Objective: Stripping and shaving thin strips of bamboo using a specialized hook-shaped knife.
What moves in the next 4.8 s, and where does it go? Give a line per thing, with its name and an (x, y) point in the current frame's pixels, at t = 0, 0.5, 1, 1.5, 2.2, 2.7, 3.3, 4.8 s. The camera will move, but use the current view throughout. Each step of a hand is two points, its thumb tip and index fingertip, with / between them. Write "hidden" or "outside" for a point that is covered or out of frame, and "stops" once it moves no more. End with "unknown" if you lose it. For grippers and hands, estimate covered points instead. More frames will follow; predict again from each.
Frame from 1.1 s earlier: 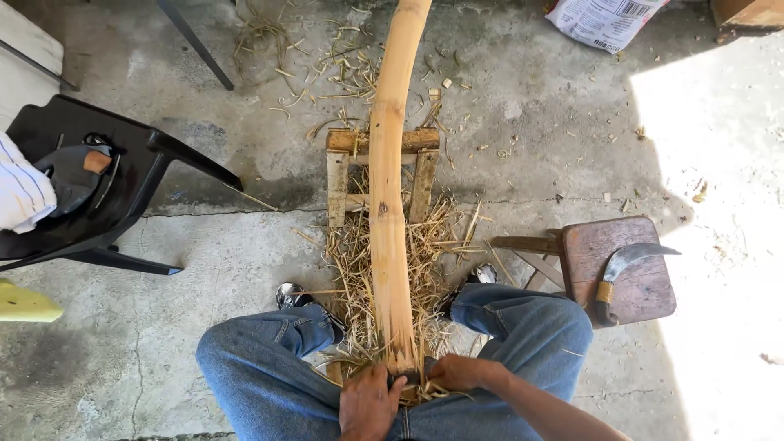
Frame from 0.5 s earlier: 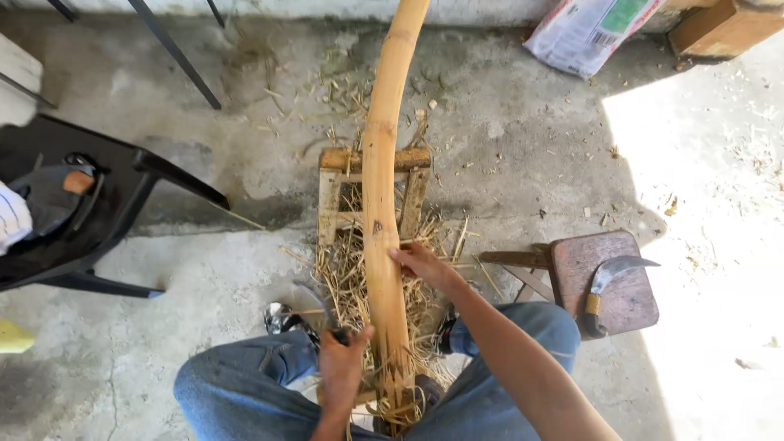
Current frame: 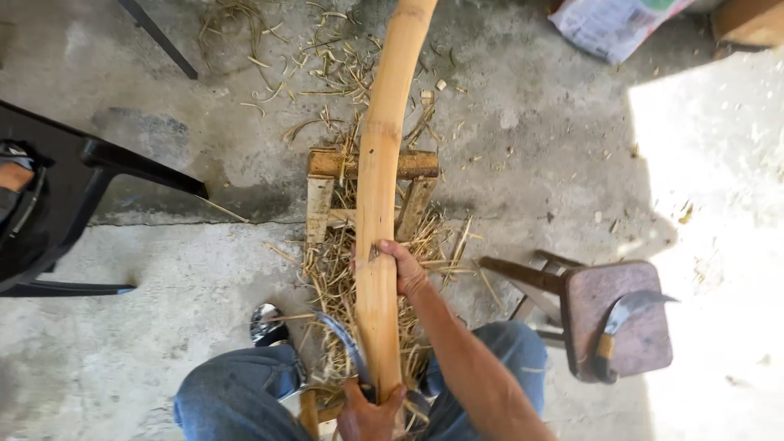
long bamboo pole: (376, 220) (384, 237) (386, 237) (391, 237) (402, 240) stops
dark hook-shaped knife: (352, 353) (360, 389) (360, 378) (319, 338) (396, 228) (401, 247) (402, 305) (392, 306)
left hand: (405, 389)/(361, 382) (397, 395)/(372, 376) (384, 384)/(378, 372) (340, 333)/(335, 349) (389, 238)/(370, 249) (399, 255)/(383, 264) (400, 319)/(378, 327) (378, 317)/(363, 333)
right hand: (382, 246)/(357, 244) (372, 254)/(376, 252) (366, 244)/(410, 230) (418, 228)/(399, 237) (419, 225)/(419, 232) (426, 248)/(426, 258) (431, 305)/(432, 310) (423, 305)/(426, 312)

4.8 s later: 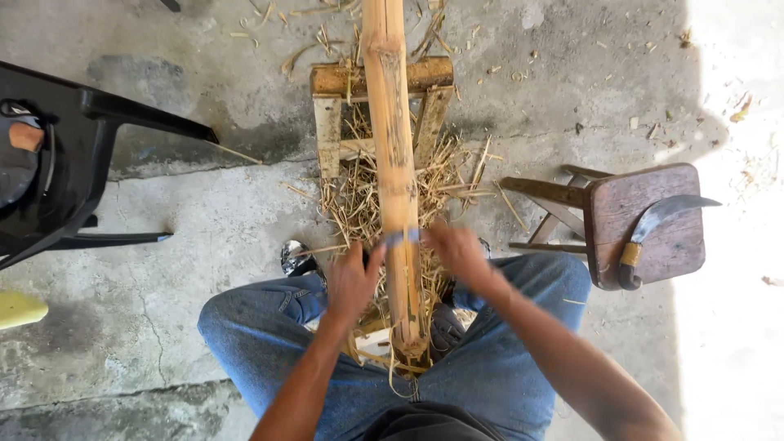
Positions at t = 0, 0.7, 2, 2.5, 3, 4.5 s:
dark hook-shaped knife: (396, 238) (393, 285) (406, 249) (410, 311) (410, 197) (389, 181)
left hand: (381, 248)/(369, 264) (385, 292)/(369, 297) (393, 236)/(372, 250) (402, 307)/(381, 315) (404, 204)/(380, 214) (356, 186)/(362, 169)
right hand: (428, 235)/(433, 242) (427, 298)/(431, 295) (430, 254)/(439, 265) (442, 303)/(445, 302) (432, 201)/(437, 209) (429, 153)/(429, 176)

